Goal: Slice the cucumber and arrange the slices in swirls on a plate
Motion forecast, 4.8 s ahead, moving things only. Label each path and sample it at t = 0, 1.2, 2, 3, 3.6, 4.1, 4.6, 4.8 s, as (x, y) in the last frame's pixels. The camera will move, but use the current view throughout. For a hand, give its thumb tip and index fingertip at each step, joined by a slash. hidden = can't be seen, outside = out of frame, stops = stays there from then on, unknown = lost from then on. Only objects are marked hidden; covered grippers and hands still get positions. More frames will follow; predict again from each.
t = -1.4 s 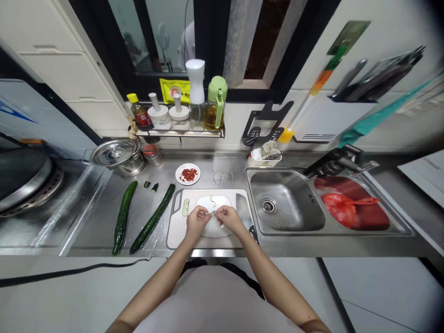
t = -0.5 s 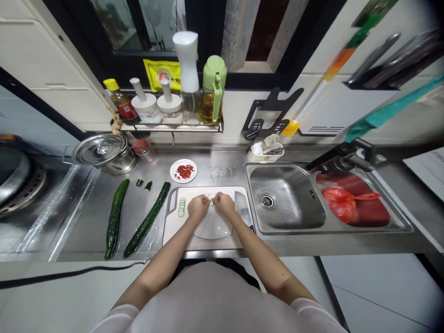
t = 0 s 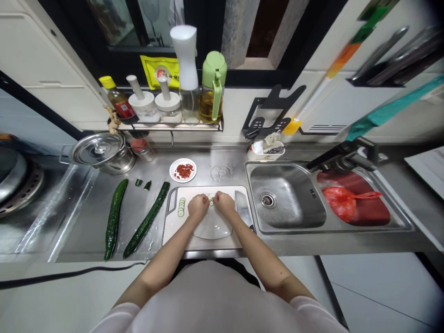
thin cucumber slice: (180, 214) (180, 214) (180, 214) (180, 214) (180, 214) (182, 214) (195, 211) (201, 214)
left hand: (206, 201)/(208, 202) (208, 200)/(207, 201) (206, 200)/(205, 199) (184, 224)/(185, 223) (181, 215)/(178, 214) (180, 216)/(179, 216) (196, 212)/(192, 209) (199, 212)/(196, 207)
right hand: (216, 197)/(216, 199) (216, 198)/(218, 197) (224, 199)/(223, 202) (228, 217)/(227, 220) (228, 222)/(228, 224) (227, 223)/(226, 224) (218, 215)/(218, 216) (210, 210)/(210, 210)

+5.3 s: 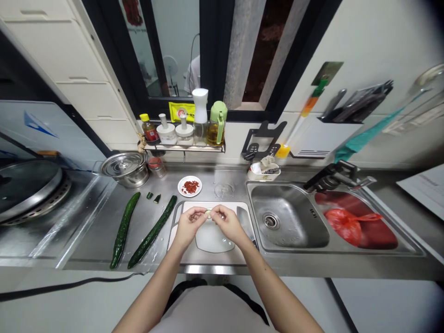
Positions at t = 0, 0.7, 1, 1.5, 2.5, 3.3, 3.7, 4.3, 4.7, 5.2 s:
thin cucumber slice: (209, 215) (209, 216) (210, 217) (211, 215) (211, 219) (217, 228) (225, 232) (228, 228) stops
left hand: (209, 215)/(206, 212) (208, 217)/(206, 215) (209, 217)/(207, 215) (208, 218)/(210, 217) (209, 219)/(205, 215) (218, 226)/(216, 221) (226, 233)/(225, 228) (224, 228)/(226, 225) stops
right hand: (210, 213)/(211, 216) (211, 214)/(213, 218) (211, 215)/(213, 218) (213, 217)/(214, 220) (212, 220)/(213, 223) (218, 226)/(222, 233) (227, 232)/(229, 239) (230, 229)/(232, 231) stops

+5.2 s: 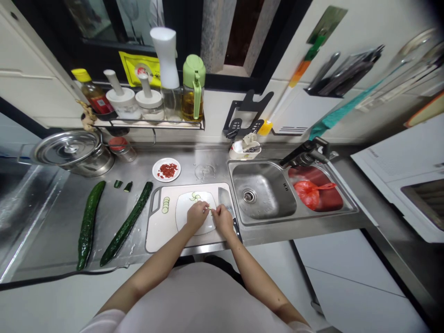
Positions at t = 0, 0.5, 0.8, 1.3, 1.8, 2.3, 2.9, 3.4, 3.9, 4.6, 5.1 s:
thin cucumber slice: (165, 210) (165, 210) (165, 210) (165, 210) (165, 210) (165, 210) (165, 210) (165, 210) (165, 209) (171, 204) (185, 203)
left hand: (207, 208)/(208, 208) (207, 208)/(208, 207) (207, 208)/(208, 207) (207, 208)/(208, 207) (207, 208)/(208, 208) (202, 212)/(202, 209) (159, 215)/(159, 213) (165, 208)/(161, 210) (165, 208)/(163, 209) (171, 202)/(170, 198) (181, 198)/(179, 194)
right hand: (214, 209)/(216, 212) (213, 209)/(216, 213) (213, 209)/(216, 213) (213, 209)/(216, 212) (214, 209)/(215, 211) (221, 206)/(222, 209) (217, 203)/(219, 206) (217, 207)/(219, 209) (217, 209)/(218, 211) (204, 204)/(205, 204) (189, 199)/(190, 201)

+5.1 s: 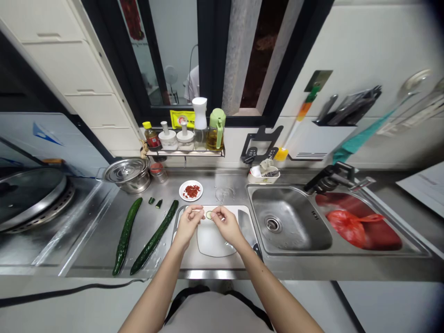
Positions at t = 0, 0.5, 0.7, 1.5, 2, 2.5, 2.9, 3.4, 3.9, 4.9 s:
thin cucumber slice: (209, 215) (211, 215) (211, 214) (211, 212) (211, 213) (212, 215) (221, 223) (228, 229) stops
left hand: (205, 211)/(203, 209) (211, 209)/(208, 207) (211, 209)/(206, 206) (211, 209)/(207, 202) (210, 210)/(208, 203) (211, 213)/(211, 207) (221, 225)/(217, 220) (226, 231)/(224, 230) stops
right hand: (212, 213)/(212, 216) (214, 214)/(214, 217) (213, 215)/(214, 217) (212, 212)/(215, 219) (211, 213)/(213, 218) (213, 215)/(215, 219) (222, 221)/(225, 222) (231, 228)/(231, 228) (230, 228)/(230, 228) (233, 227)/(235, 226)

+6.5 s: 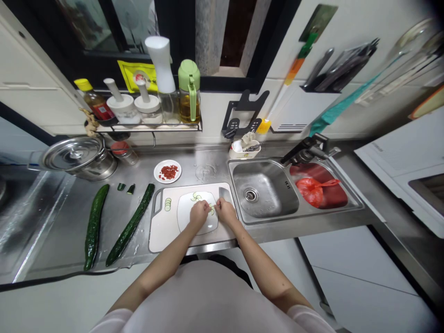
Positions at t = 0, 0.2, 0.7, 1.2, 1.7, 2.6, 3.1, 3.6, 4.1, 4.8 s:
thin cucumber slice: (167, 208) (167, 208) (167, 208) (167, 208) (167, 208) (167, 208) (167, 208) (167, 208) (166, 208) (181, 193)
left hand: (209, 207)/(208, 209) (209, 207)/(208, 209) (209, 208)/(208, 209) (210, 208)/(209, 208) (209, 206)/(210, 206) (201, 209)/(202, 207) (182, 215)/(183, 213) (163, 211)/(161, 209) (166, 209)/(166, 209) (183, 196)/(178, 188)
right hand: (216, 205)/(217, 204) (216, 205)/(216, 204) (217, 210)/(218, 208) (218, 210)/(219, 209) (217, 206)/(219, 207) (213, 205)/(217, 202) (216, 202)/(219, 201) (220, 201)/(221, 201) (218, 205)/(218, 205) (185, 195)/(186, 197)

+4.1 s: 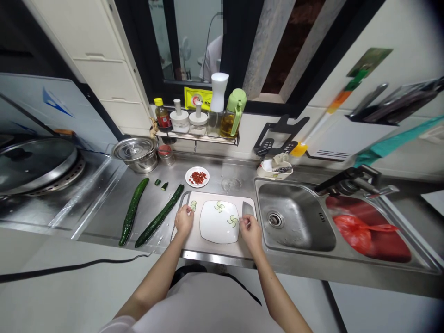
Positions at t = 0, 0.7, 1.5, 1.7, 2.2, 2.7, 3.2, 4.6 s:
thin cucumber slice: (191, 210) (216, 196) (219, 203) (219, 204) (220, 206) (217, 205) (218, 215) (217, 234)
left hand: (191, 211)/(191, 211) (217, 199)/(213, 192) (217, 202)/(217, 200) (216, 202)/(218, 200) (217, 203)/(218, 201) (218, 203)/(215, 195) (219, 218)/(218, 211) (213, 232)/(216, 228)
right hand: (242, 218)/(242, 219) (218, 199)/(218, 201) (220, 200)/(221, 204) (221, 201)/(220, 204) (219, 201)/(220, 206) (219, 204)/(221, 209) (219, 219)/(220, 222) (221, 237)/(220, 236)

